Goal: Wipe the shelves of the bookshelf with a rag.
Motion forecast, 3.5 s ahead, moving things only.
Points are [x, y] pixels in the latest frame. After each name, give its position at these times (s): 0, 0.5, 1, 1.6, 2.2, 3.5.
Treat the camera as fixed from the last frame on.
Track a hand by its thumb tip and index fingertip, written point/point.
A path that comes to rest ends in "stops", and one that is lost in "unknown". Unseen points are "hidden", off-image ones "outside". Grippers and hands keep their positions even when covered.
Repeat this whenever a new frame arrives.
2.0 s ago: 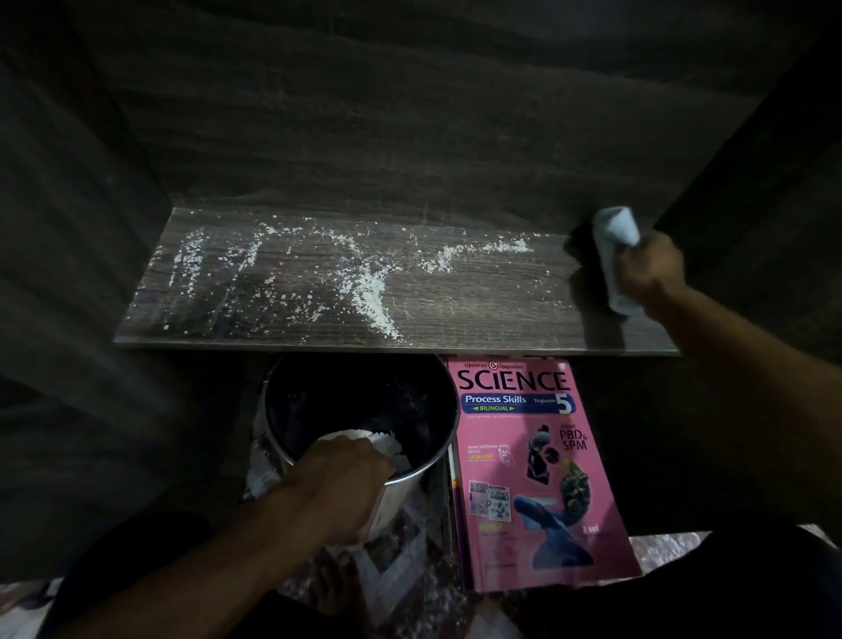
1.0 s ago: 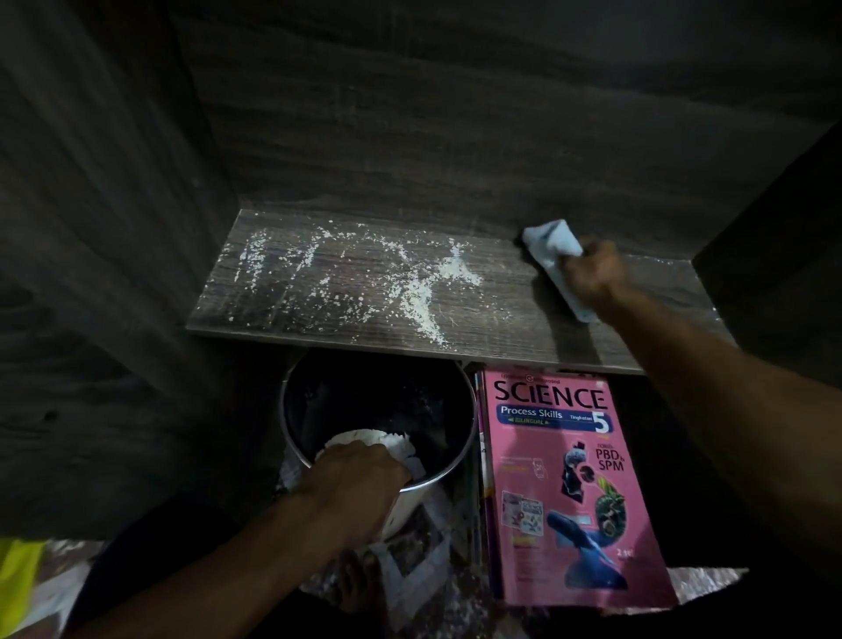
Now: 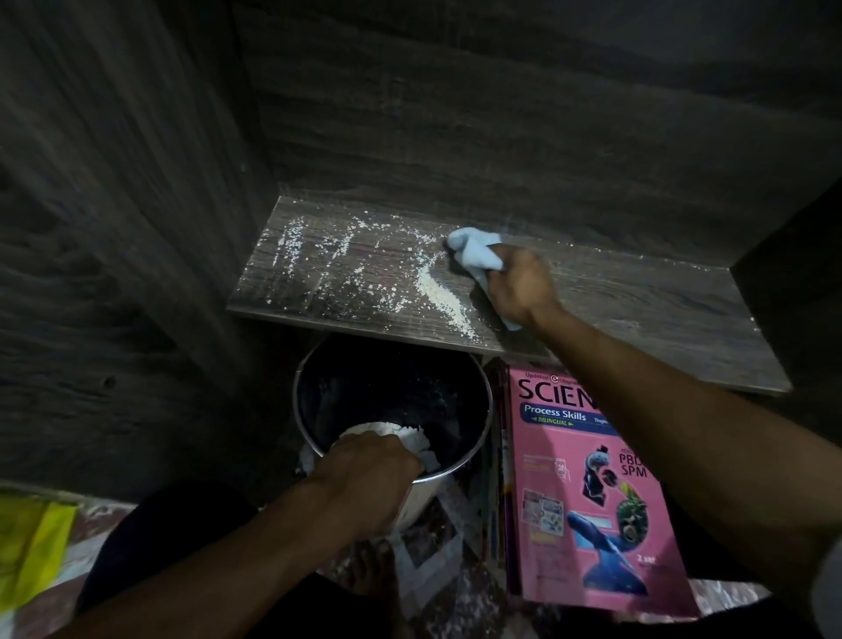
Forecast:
light blue rag: [476, 256] [481, 257] [420, 306] [403, 315] [462, 231] [332, 258]
metal bin with black interior: [392, 419] [389, 416] [396, 415] [394, 413] [377, 403] [344, 392]
left hand: [419, 477]/[439, 451] [401, 477]/[414, 457] [399, 479]/[409, 463] [401, 475]/[410, 455] [384, 455]/[388, 446] [342, 453]/[364, 432]
right hand: [464, 269]/[466, 266] [470, 263]/[467, 264] [440, 307]/[425, 306] [433, 321]/[416, 312] [473, 246]/[459, 239] [359, 276]/[342, 274]

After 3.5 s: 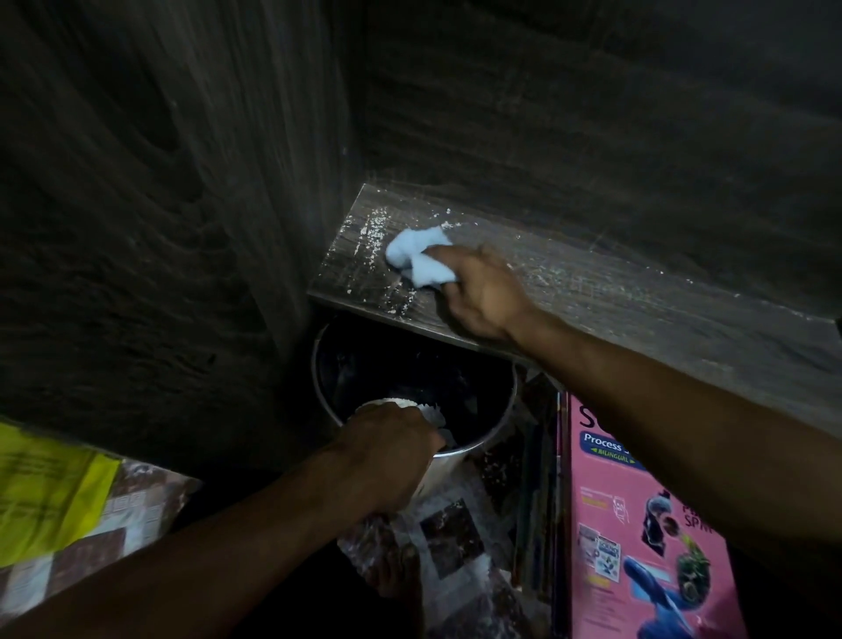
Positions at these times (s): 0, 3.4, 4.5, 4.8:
light blue rag: [420, 254] [436, 249] [330, 309] [335, 269]
metal bin with black interior: [414, 395] [403, 410] [388, 417] [387, 410]
left hand: [408, 459]/[429, 440] [396, 477]/[409, 466] [375, 481]/[387, 468] [381, 480]/[388, 469]
right hand: [446, 278]/[425, 273] [444, 269]/[427, 255] [342, 333]/[322, 310] [353, 290]/[333, 273]

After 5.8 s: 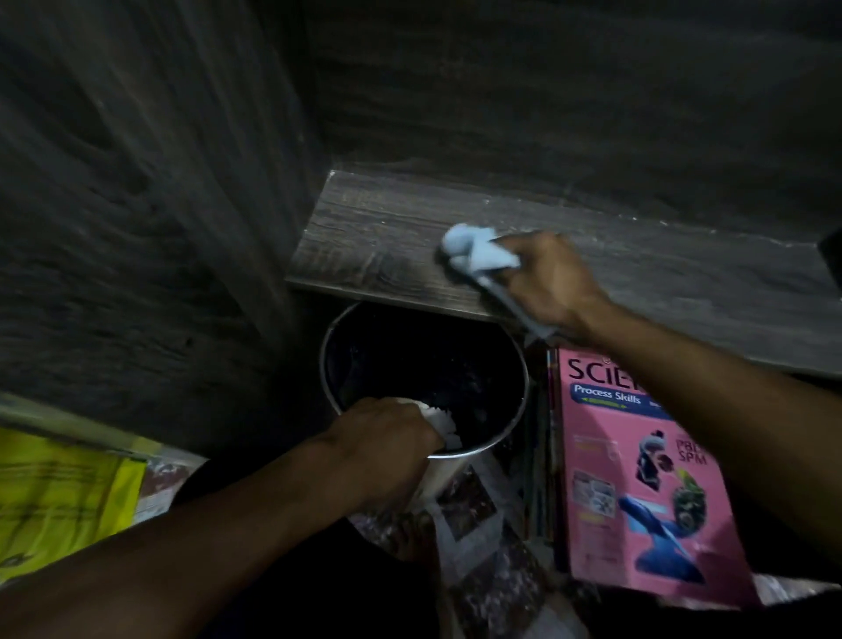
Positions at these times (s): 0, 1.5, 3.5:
light blue rag: [479, 253] [840, 275] hidden
metal bin with black interior: [424, 394] [533, 417] hidden
left hand: [440, 452]/[451, 431] [554, 483]/[572, 468] unknown
right hand: [467, 272]/[465, 273] [809, 310]/[819, 278] unknown

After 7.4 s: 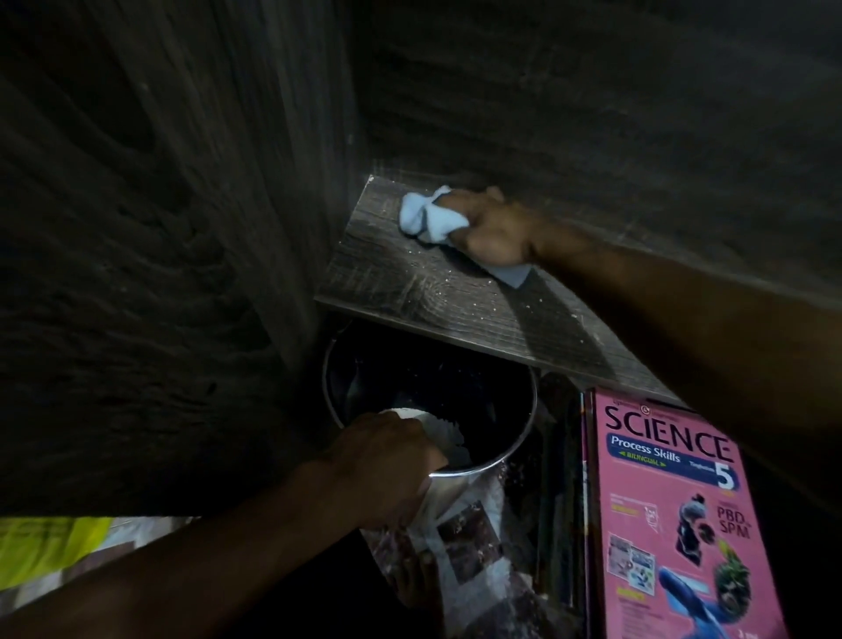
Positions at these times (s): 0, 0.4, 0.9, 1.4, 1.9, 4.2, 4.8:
light blue rag: [433, 219] [511, 227] [578, 246] [486, 309] [459, 316] [374, 251] [362, 310]
metal bin with black interior: hidden hidden [449, 437] [471, 446] [470, 454] [413, 409] [418, 416]
right hand: [445, 236]/[425, 221] [516, 240]/[495, 227] [581, 271]/[560, 266] [507, 342]/[474, 322] [490, 344]/[454, 313] [392, 264]/[352, 252] [383, 304]/[336, 300]

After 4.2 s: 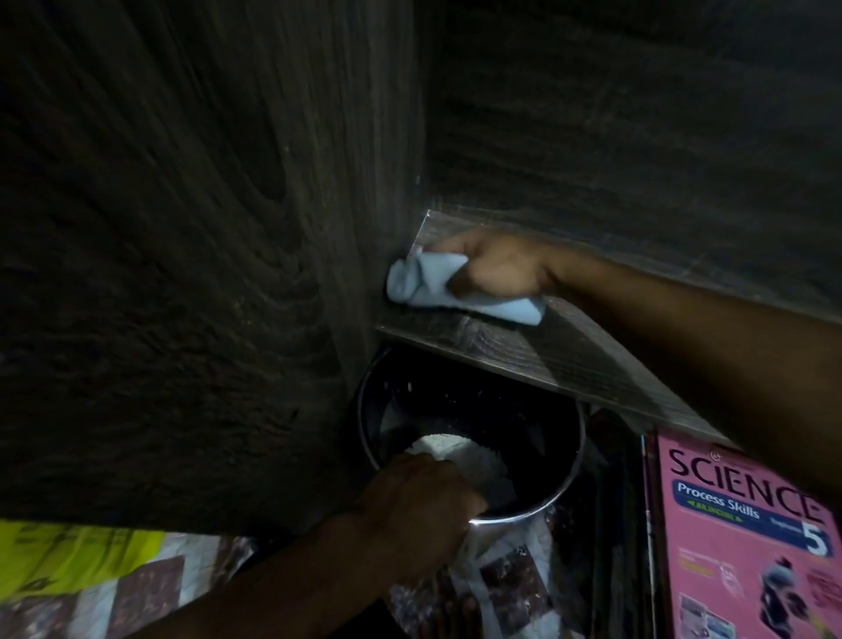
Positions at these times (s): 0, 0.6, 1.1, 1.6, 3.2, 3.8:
light blue rag: [437, 283] [424, 341] [466, 374] [563, 381] outside [693, 270]
metal bin with black interior: [471, 443] [476, 450] [480, 456] [534, 485] [627, 481] [570, 463]
right hand: [453, 296]/[417, 284] [444, 335]/[400, 330] [502, 382]/[456, 361] [603, 411]/[562, 375] outside [683, 279]/[677, 272]

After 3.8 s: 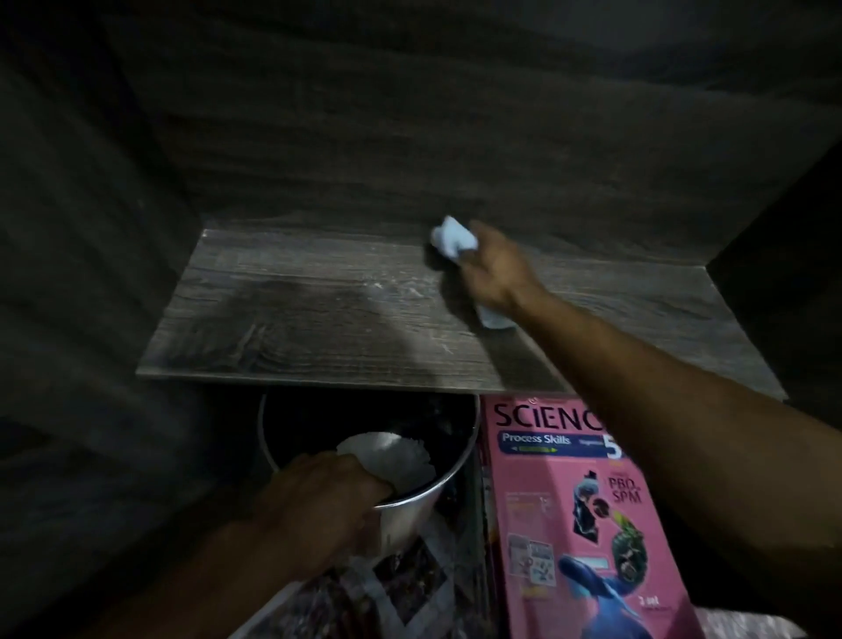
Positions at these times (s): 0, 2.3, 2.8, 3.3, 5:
light blue rag: [457, 244] [191, 263] [225, 288] [260, 314] [741, 345]
metal bin with black interior: [368, 455] hidden hidden [281, 457] [437, 482]
right hand: [449, 254]/[447, 248] [191, 279]/[175, 267] unknown

